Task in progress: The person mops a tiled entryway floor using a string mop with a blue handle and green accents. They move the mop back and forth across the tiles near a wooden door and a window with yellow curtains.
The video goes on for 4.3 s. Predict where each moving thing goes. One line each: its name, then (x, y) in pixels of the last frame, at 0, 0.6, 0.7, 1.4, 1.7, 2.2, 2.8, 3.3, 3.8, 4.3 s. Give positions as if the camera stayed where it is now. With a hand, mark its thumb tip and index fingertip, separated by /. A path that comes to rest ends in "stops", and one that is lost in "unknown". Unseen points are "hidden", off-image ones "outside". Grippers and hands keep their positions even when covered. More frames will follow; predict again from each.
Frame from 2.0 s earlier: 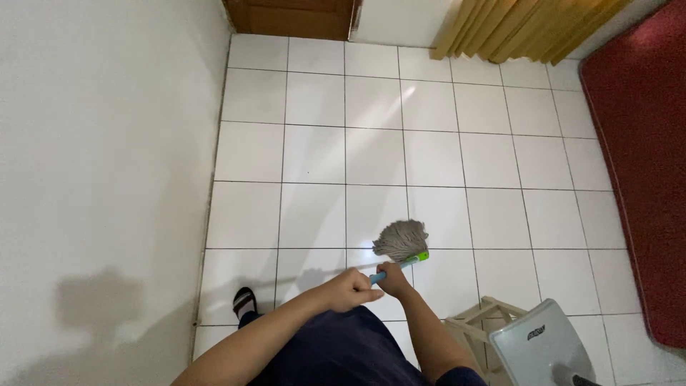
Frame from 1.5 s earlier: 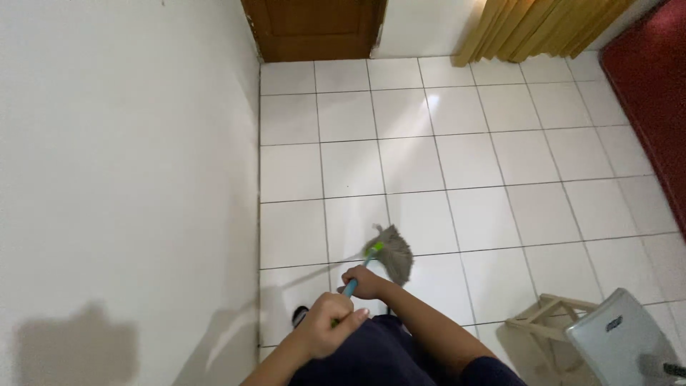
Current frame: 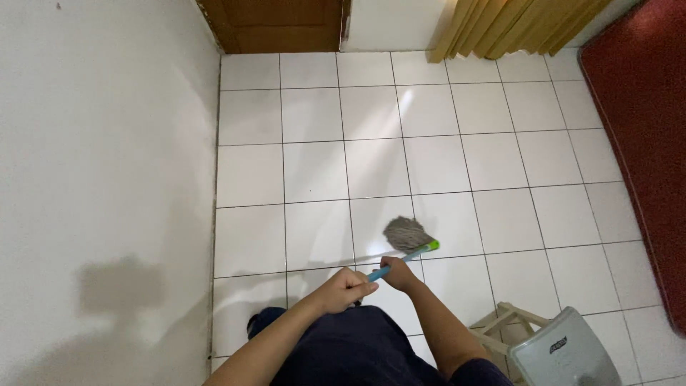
string mop with blue handle: (412, 253) (341, 241) (319, 236) (208, 235) (275, 225) (394, 208) (339, 188) (195, 171) (249, 174) (380, 168)
left hand: (376, 287)/(354, 304) (306, 284)/(276, 307) (291, 284)/(259, 307) (228, 300)/(206, 313) (254, 269)/(226, 278) (352, 237)/(331, 248) (308, 211)/(279, 230) (234, 205)/(206, 222) (219, 180)/(209, 202) (338, 179)/(326, 193)
right hand: (373, 270)/(382, 273) (311, 272)/(315, 270) (290, 270)/(300, 270) (211, 277)/(236, 272) (274, 255)/(279, 255) (364, 234)/(368, 237) (308, 223)/(317, 225) (206, 217)/(217, 213) (253, 213)/(255, 212) (355, 198)/(358, 200)

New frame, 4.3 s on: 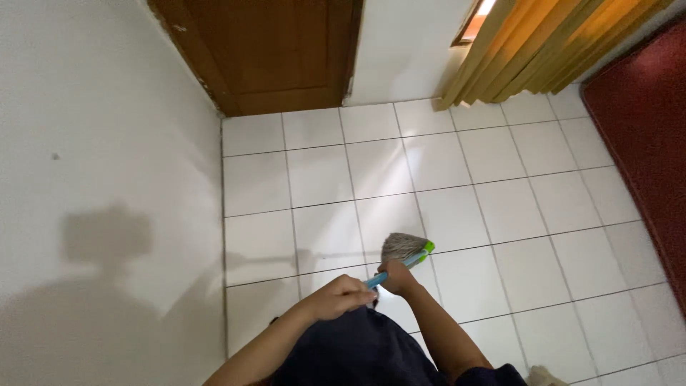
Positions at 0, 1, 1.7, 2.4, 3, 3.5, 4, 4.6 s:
string mop with blue handle: (408, 259) (251, 240) (303, 223) (411, 203) (267, 188) (213, 185) (323, 169) (388, 168)
left hand: (372, 296)/(359, 311) (292, 284)/(265, 307) (288, 251)/(268, 260) (374, 214)/(351, 232) (264, 203)/(244, 226) (256, 217)/(225, 230) (313, 183)/(299, 196) (348, 164)/(331, 182)
right hand: (380, 280)/(383, 281) (246, 280)/(258, 276) (300, 256)/(300, 256) (377, 229)/(383, 231) (266, 230)/(265, 227) (225, 232)/(244, 226) (314, 210)/(323, 212) (360, 203)/(365, 203)

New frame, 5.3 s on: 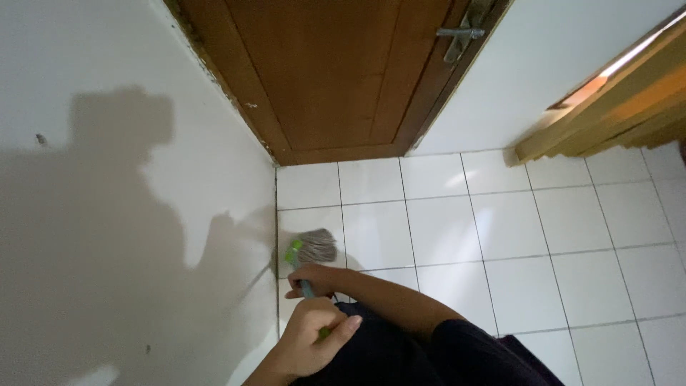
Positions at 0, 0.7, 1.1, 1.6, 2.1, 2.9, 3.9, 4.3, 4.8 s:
string mop with blue handle: (299, 261) (419, 227) (500, 219) (428, 210) (284, 184) (441, 160) (389, 205) (291, 230) (371, 225)
left hand: (358, 320)/(336, 344) (456, 276)/(426, 285) (487, 253)/(456, 259) (422, 247)/(400, 264) (305, 233)/(277, 252) (473, 204)/(450, 219) (372, 256)/(349, 271) (342, 300)/(318, 319) (438, 303)/(408, 307)
right hand: (290, 300)/(303, 291) (394, 257)/(407, 260) (445, 244)/(458, 246) (382, 246)/(398, 248) (262, 233)/(279, 227) (411, 201)/(420, 201) (351, 248)/(364, 246) (283, 284)/(298, 274) (362, 268)/(368, 263)

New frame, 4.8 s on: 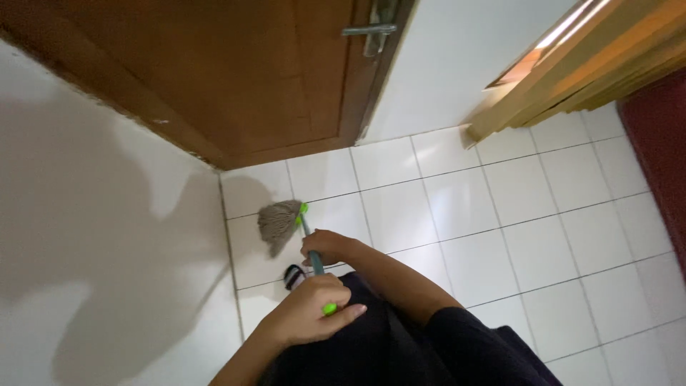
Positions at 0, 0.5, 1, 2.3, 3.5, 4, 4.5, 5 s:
string mop with blue handle: (304, 225) (438, 216) (392, 226) (345, 270) (289, 307) (232, 345) (374, 309) (459, 322)
left hand: (361, 311)/(329, 319) (404, 259)/(396, 283) (335, 295)/(335, 321) (328, 319)/(308, 346) outside outside outside (414, 370)/outside
right hand: (307, 266)/(314, 260) (406, 242)/(407, 241) (357, 261)/(358, 261) (328, 285)/(337, 280) (271, 332)/(281, 326) (241, 369)/(259, 363) (360, 315)/(362, 312) (400, 337)/(403, 325)

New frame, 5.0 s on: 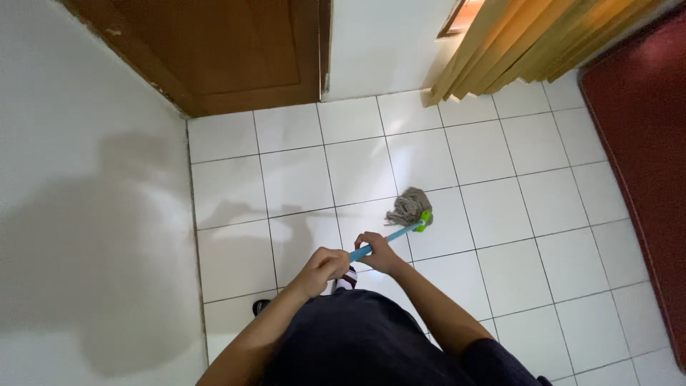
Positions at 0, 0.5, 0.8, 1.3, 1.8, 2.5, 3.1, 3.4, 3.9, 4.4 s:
string mop with blue handle: (401, 232) (316, 247) (213, 277) (211, 305) (366, 297) (341, 308) (176, 344) (202, 346) (342, 342) (420, 350)
left hand: (348, 260)/(333, 278) (251, 303)/(247, 321) (162, 350)/(171, 353) (219, 384)/outside (351, 337)/(324, 350) (271, 361)/(260, 383) outside outside outside outside
right hand: (352, 260)/(356, 249) (274, 282)/(288, 280) (203, 316)/(204, 311) (234, 333)/(224, 326) (341, 313)/(344, 309) (304, 330)/(308, 326) (190, 369)/(202, 361) (217, 361)/(215, 358) (319, 350)/(335, 348) (385, 352)/(386, 347)

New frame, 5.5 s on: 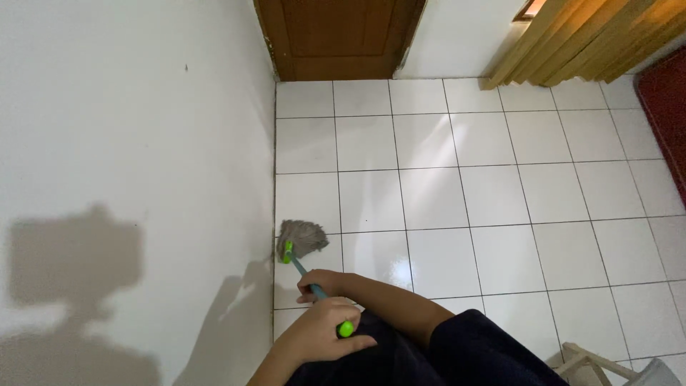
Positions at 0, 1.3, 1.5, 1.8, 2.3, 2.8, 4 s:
string mop with blue handle: (297, 264) (501, 295) (483, 290) (432, 290) (305, 309) (327, 326) (471, 357)
left hand: (373, 345)/(343, 338) (497, 356)/(480, 356) (467, 340)/(456, 346) (398, 347)/(384, 356) outside outside outside
right hand: (299, 304)/(314, 296) (449, 312)/(462, 315) (429, 305)/(442, 308) (386, 313)/(389, 311) (294, 335)/(302, 329) (330, 349)/(335, 348) (424, 362)/(431, 364)

